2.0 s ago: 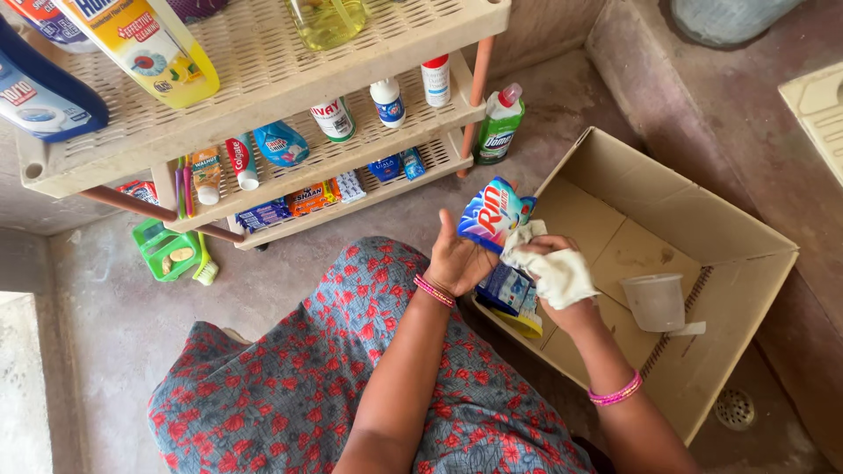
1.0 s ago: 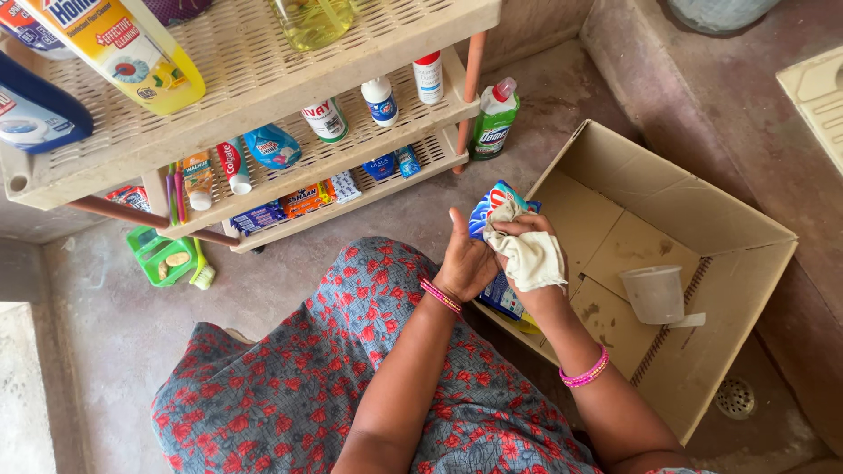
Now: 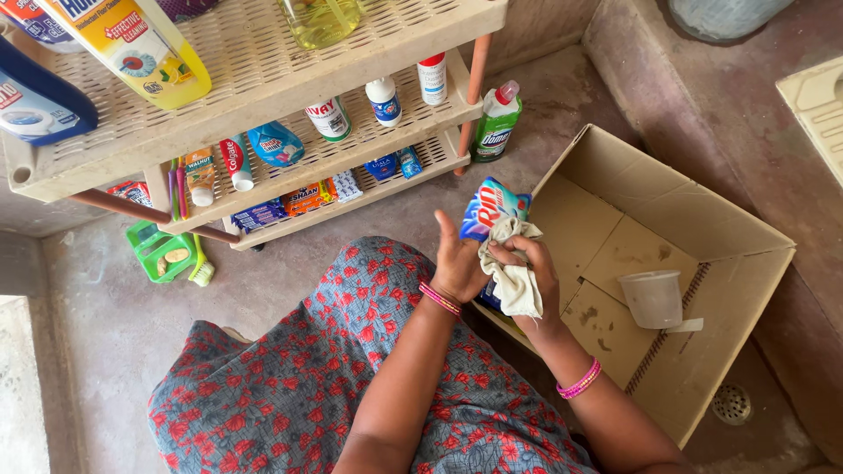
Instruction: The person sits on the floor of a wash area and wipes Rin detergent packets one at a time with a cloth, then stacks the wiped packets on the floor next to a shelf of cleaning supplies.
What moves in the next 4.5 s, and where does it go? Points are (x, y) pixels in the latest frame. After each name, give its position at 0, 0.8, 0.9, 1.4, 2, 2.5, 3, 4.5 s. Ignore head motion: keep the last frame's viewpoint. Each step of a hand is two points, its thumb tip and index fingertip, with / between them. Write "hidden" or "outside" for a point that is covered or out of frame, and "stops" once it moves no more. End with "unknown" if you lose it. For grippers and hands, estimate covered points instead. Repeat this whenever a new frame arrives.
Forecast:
blue Rin detergent packet strip: (491, 211) (498, 215) (490, 219) (472, 220) (475, 210) (490, 213) (495, 219) (510, 215)
off-white wiping cloth: (511, 270) (573, 212) (540, 218) (504, 224) (503, 227) (537, 239) (559, 259) (472, 255)
left hand: (435, 214)/(515, 212) (453, 208)/(508, 203) (455, 206)/(510, 201) (448, 204)/(503, 196) (423, 206)/(494, 203) (421, 198)/(503, 188) (422, 199)/(501, 190) (422, 210)/(508, 209)
right hand: (495, 266)/(491, 244) (578, 217)/(562, 193) (529, 235)/(536, 204) (500, 218)/(514, 194) (506, 263)/(497, 256) (535, 276)/(523, 264) (563, 254)/(557, 218) (485, 268)/(466, 235)

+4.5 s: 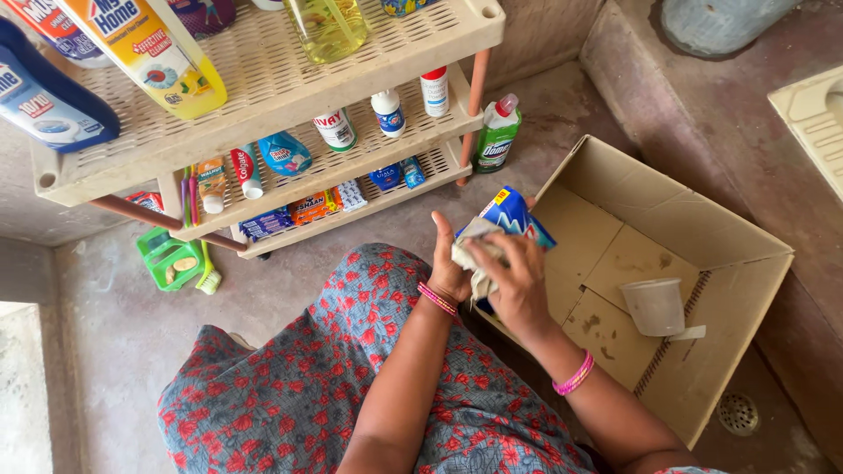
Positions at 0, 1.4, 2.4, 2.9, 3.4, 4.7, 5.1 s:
blue Rin detergent packet strip: (511, 220) (499, 221) (494, 221) (499, 229) (490, 244) (484, 224) (489, 229)
off-white wiping cloth: (476, 257) (470, 265) (514, 278) (579, 259) (559, 277) (494, 265) (495, 303)
left hand: (427, 215)/(510, 215) (408, 215)/(497, 194) (403, 211)/(484, 184) (417, 206)/(486, 189) (442, 208)/(505, 201) (442, 209)/(489, 194) (424, 203)/(481, 185)
right hand: (488, 270)/(470, 237) (472, 278)/(463, 247) (518, 290)/(507, 264) (575, 250)/(581, 235) (551, 273)/(544, 254) (493, 280)/(478, 252) (509, 310)/(492, 286)

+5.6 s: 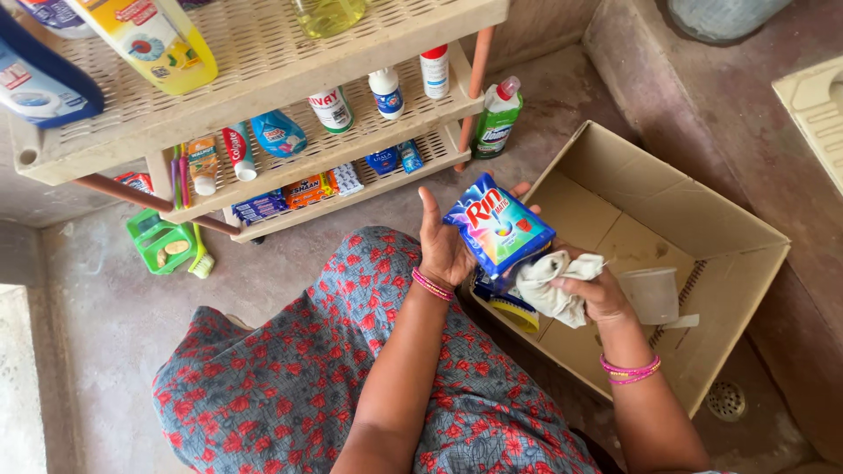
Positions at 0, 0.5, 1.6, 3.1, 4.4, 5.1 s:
blue Rin detergent packet strip: (498, 225) (499, 232) (493, 213) (480, 205) (476, 204) (473, 220)
off-white wiping cloth: (556, 283) (534, 262) (556, 188) (508, 251) (525, 198) (525, 236)
left hand: (415, 188)/(498, 172) (448, 204)/(521, 203) (501, 248)/(512, 191) (396, 194)/(476, 166) (420, 201)/(482, 183) (416, 197)/(474, 156)
right hand: (562, 280)/(543, 254) (528, 258)/(525, 237) (557, 187)/(567, 165) (495, 253)/(505, 230) (527, 186)/(542, 164) (534, 208)/(525, 200)

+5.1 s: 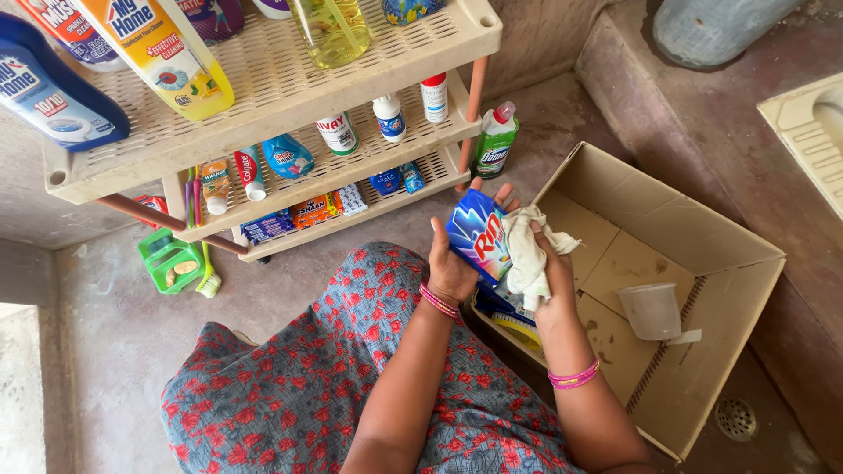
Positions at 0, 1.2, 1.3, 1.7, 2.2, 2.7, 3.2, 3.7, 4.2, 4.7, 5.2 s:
blue Rin detergent packet strip: (482, 236) (465, 224) (466, 228) (450, 216) (464, 223) (462, 225) (466, 225) (478, 234) (512, 230) (522, 229) (436, 250)
off-white wiping cloth: (529, 253) (516, 212) (519, 212) (477, 225) (494, 260) (504, 259) (519, 256) (544, 244) (568, 239) (559, 207) (464, 262)
left hand: (430, 215)/(481, 179) (405, 209)/(440, 172) (403, 212)/(443, 175) (413, 215)/(440, 179) (396, 214)/(432, 180) (395, 212)/(434, 177) (392, 211)/(440, 172) (412, 208)/(452, 170) (459, 206)/(501, 208) (459, 217)/(498, 204) (413, 208)/(469, 186)
right hand: (537, 226)/(528, 219) (515, 215)/(514, 193) (524, 203)/(523, 187) (448, 234)/(466, 213) (476, 265)/(482, 250) (492, 261)/(497, 245) (507, 260)/(512, 240) (552, 219)/(543, 212) (547, 221)/(551, 205) (526, 201)/(527, 191) (468, 246)/(461, 236)

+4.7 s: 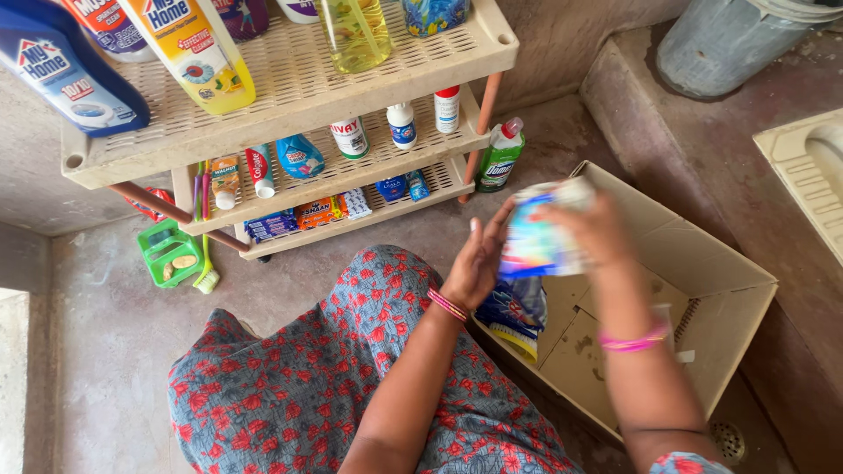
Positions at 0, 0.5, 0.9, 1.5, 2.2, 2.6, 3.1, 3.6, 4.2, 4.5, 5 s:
blue Rin detergent packet strip: (535, 237) (447, 255) (442, 251) (469, 253) (474, 252) (458, 269) (475, 251) (458, 259) (461, 259) (460, 259) (453, 266)
off-white wiping cloth: (572, 217) (475, 267) (462, 261) (427, 281) (437, 268) (459, 233) (429, 256) (504, 278) (486, 267) (461, 256) (467, 226)
left hand: (471, 223)/(508, 214) (427, 212)/(482, 194) (459, 218)/(471, 225) (435, 207)/(466, 219) (443, 209)/(473, 232) (453, 221)/(475, 224) (427, 212)/(461, 221) (412, 214)/(458, 232) (424, 214)/(487, 198) (446, 212)/(507, 201) (461, 211)/(500, 200)
right hand: (541, 210)/(541, 201) (480, 252)/(473, 242) (477, 245)/(474, 234) (443, 305)/(421, 295) (451, 297)/(428, 283) (476, 254)/(451, 235) (434, 285)/(421, 259) (504, 287)/(509, 266) (481, 283)/(483, 256) (462, 282)/(454, 258) (463, 249)/(461, 219)

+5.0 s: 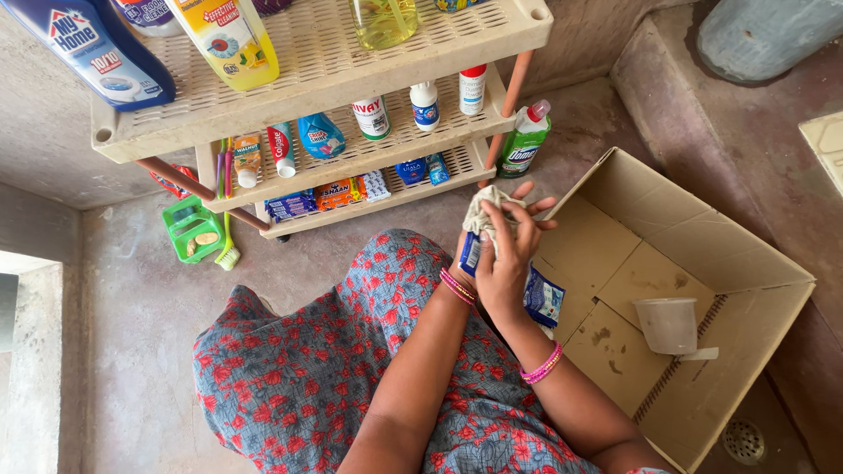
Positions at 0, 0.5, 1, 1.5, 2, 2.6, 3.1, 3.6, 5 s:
blue Rin detergent packet strip: (472, 252) (492, 240) (484, 246) (520, 249) (579, 208) (595, 183) (646, 96) (544, 234) (560, 239)
off-white wiping cloth: (489, 212) (468, 247) (509, 254) hidden hidden hidden hidden (572, 228) hidden
left hand: (482, 196)/(524, 186) (453, 202)/(500, 220) (455, 199)/(495, 211) (500, 203)/(521, 226) (554, 137)/(573, 174) (570, 83)/(589, 124) outside (574, 189)/(553, 191) (602, 186)/(579, 208)
right hand: (484, 235)/(483, 204) (467, 274)/(460, 244) (506, 267)/(508, 244) (486, 271)/(525, 235) (512, 244)/(538, 225) (520, 257)/(536, 243) (529, 248)/(535, 242) (566, 230)/(574, 212) (550, 235)/(565, 221)

